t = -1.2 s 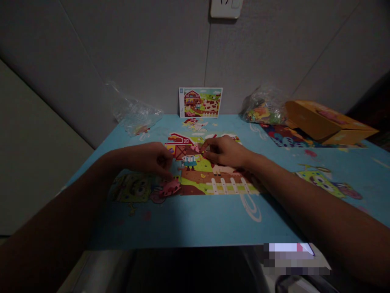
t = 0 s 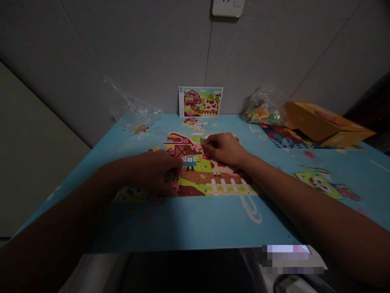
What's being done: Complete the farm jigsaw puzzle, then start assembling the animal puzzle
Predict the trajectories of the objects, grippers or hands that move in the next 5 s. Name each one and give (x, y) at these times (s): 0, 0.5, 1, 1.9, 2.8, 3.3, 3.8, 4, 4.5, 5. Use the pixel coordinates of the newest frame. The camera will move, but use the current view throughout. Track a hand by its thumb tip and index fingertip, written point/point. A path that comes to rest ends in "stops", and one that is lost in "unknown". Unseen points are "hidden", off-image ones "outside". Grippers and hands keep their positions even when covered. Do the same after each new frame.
red barn roof puzzle piece: (190, 120) (190, 120) (196, 121) (181, 147) (186, 146) stops
green puzzle piece with cream animal: (204, 146) (203, 144) (205, 145) (209, 147) (180, 144) (167, 155) (191, 148) stops
pink and brown puzzle piece: (197, 148) (197, 148) (197, 148) (197, 148) (197, 148) (197, 148) (197, 148) (197, 148) (214, 146) (216, 146)
left hand: (176, 193)/(173, 182) (183, 127)/(175, 128) (201, 128)/(196, 120) (180, 160)/(185, 148) (177, 144)/(176, 135) (170, 152)/(169, 147) (175, 141)/(175, 137) (182, 154)/(188, 144) (183, 159)/(191, 146) (182, 156)/(187, 148)
right hand: (206, 147)/(205, 151) (206, 147)/(204, 149) (204, 146)/(202, 148) (218, 156)/(219, 145) (191, 170)/(187, 141) (203, 161)/(197, 143) (231, 129)/(226, 125) (223, 137)/(220, 129) (207, 151)/(205, 144) (221, 158)/(223, 147)

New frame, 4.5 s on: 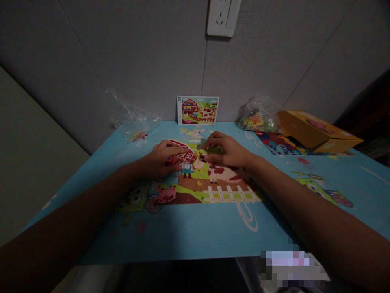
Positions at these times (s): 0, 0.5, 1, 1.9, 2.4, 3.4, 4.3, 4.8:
red barn roof puzzle piece: (185, 157) (185, 157) (185, 157) (185, 157) (185, 157) (181, 155) (150, 148) (155, 141)
pink and brown puzzle piece: (210, 153) (212, 153) (184, 169) (151, 194) (147, 194) stops
left hand: (180, 166)/(188, 152) (180, 162)/(184, 155) (180, 169)/(181, 163) (145, 196)/(135, 186) (153, 200)/(137, 198) (178, 156)/(178, 148) (155, 155)/(150, 151) (160, 145)/(155, 143)
right hand: (204, 158)/(202, 151) (218, 165)/(219, 154) (190, 163)/(190, 161) (195, 162)/(193, 161) (198, 153)/(196, 155) (203, 157)/(203, 153) (204, 153)/(204, 151) (204, 152)/(204, 150)

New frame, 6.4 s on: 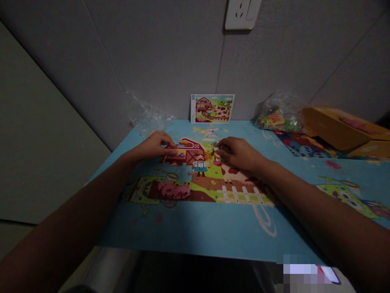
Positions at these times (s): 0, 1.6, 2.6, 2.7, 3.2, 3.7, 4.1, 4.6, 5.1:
green puzzle piece with cream animal: hidden hidden (215, 154) (215, 151) (214, 151) (205, 151) (200, 149) (181, 161) (183, 173)
green and orange puzzle piece: hidden (154, 134) (158, 133) (159, 133) (159, 137) (170, 133) (197, 146) hidden hidden
left hand: (176, 152)/(174, 150) (153, 136)/(141, 140) (161, 136)/(159, 131) (161, 136)/(158, 132) (167, 139)/(157, 134) (180, 137)/(173, 131) (199, 149)/(199, 151) (184, 157)/(178, 156) (184, 170)/(175, 170)
right hand: (217, 151)/(217, 148) (216, 150)/(216, 149) (217, 144)/(214, 145) (218, 142)/(216, 142) (216, 143)/(217, 140) (209, 150)/(203, 144) (203, 153)/(210, 156) (209, 159)/(208, 156) (210, 156)/(212, 155)

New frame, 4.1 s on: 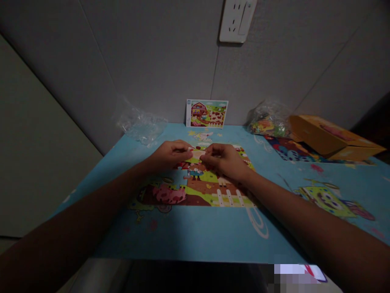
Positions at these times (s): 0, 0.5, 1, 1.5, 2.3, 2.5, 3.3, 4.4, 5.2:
green puzzle piece with cream animal: (196, 153) (177, 166) (179, 178) (166, 174) (173, 162) (162, 143) (189, 159) stops
blue sky puzzle piece: hidden hidden hidden hidden hidden hidden hidden (159, 140) (177, 141)
left hand: (194, 154)/(195, 156) (180, 161)/(173, 160) (180, 174)/(171, 174) (175, 167)/(177, 166) (175, 153)/(176, 154) (159, 138)/(161, 139) (181, 163)/(188, 151) (169, 138)/(170, 139) (181, 146)/(178, 135)
right hand: (199, 157)/(205, 160) (204, 163)/(204, 160) (206, 161)/(207, 159) (205, 160)/(207, 159) (205, 160)/(206, 158) (206, 160)/(206, 158) (212, 161)/(211, 148) (226, 146)/(225, 145) (208, 150)/(204, 153)

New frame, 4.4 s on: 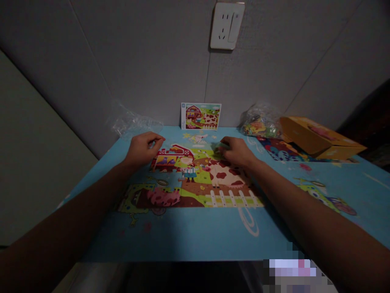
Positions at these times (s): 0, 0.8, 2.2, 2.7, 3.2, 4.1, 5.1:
blue sky puzzle piece: (153, 144) (171, 144) (163, 144) stops
left hand: (163, 141)/(165, 142) (175, 150)/(172, 138) (164, 146)/(167, 144) (161, 151)/(168, 150) (161, 152)/(167, 151) (153, 153)/(162, 153) (182, 168)/(186, 166)
right hand: (219, 148)/(218, 147) (201, 153)/(197, 155) (204, 152)/(201, 155) (204, 152)/(201, 155) (204, 153)/(201, 155) (202, 163)/(205, 154) (206, 155)/(203, 147)

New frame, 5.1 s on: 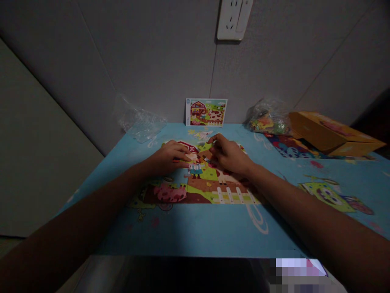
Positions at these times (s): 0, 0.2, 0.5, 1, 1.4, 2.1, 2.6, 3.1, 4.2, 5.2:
green puzzle piece with cream animal: (192, 157) (192, 157) (192, 157) (192, 157) (192, 157) (192, 157) (192, 157) (181, 154) (158, 172) (161, 170)
green and orange puzzle piece: (205, 147) (203, 154) (207, 156) (186, 165) (173, 176) (176, 180) (178, 174) stops
left hand: (187, 164)/(191, 162) (182, 156)/(187, 156) (179, 155)/(186, 148) (188, 166)/(193, 159) (181, 174)/(172, 175) (185, 175)/(169, 177) (183, 175)/(179, 174) (184, 159)/(186, 151) (168, 165)/(171, 169) (165, 171)/(171, 168)
right hand: (212, 151)/(209, 143) (209, 149)/(206, 140) (210, 145)/(208, 147) (203, 152)/(200, 153) (205, 153)/(203, 154) (204, 154)/(203, 157) stops

